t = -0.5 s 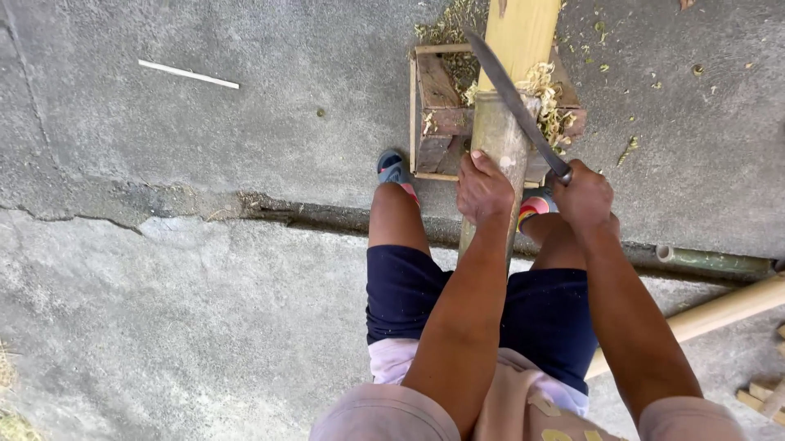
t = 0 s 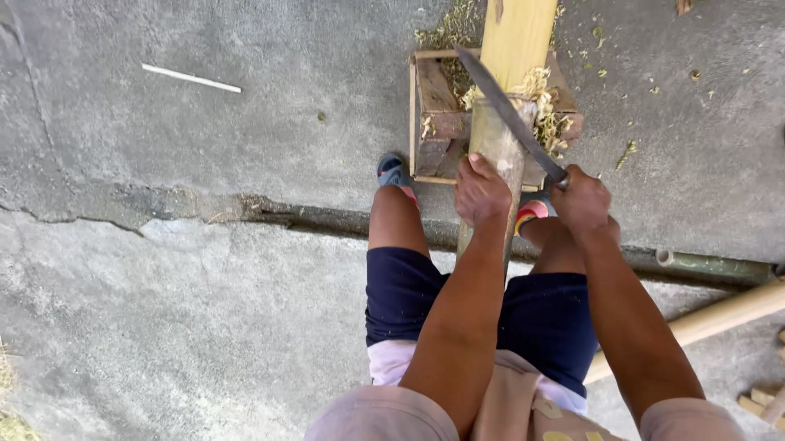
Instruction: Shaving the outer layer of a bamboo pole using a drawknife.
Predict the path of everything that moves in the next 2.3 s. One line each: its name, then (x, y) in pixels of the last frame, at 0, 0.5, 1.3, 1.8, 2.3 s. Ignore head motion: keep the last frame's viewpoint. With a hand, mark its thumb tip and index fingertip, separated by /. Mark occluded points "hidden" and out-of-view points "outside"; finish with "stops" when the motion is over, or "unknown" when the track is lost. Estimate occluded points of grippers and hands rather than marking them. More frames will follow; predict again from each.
long machete knife: (510, 118) (507, 93) (509, 103) (509, 105) (564, 105)
partly shaved bamboo pole: (502, 123) (501, 111) (499, 109) (507, 97) (513, 121)
left hand: (473, 150)/(463, 154) (473, 148)/(464, 152) (473, 147)/(463, 152) (478, 142)/(470, 149) (483, 188)/(473, 194)
right hand: (547, 185)/(554, 172) (541, 171)/(553, 167) (539, 183)/(548, 176) (538, 186)/(548, 183) (561, 192)/(572, 187)

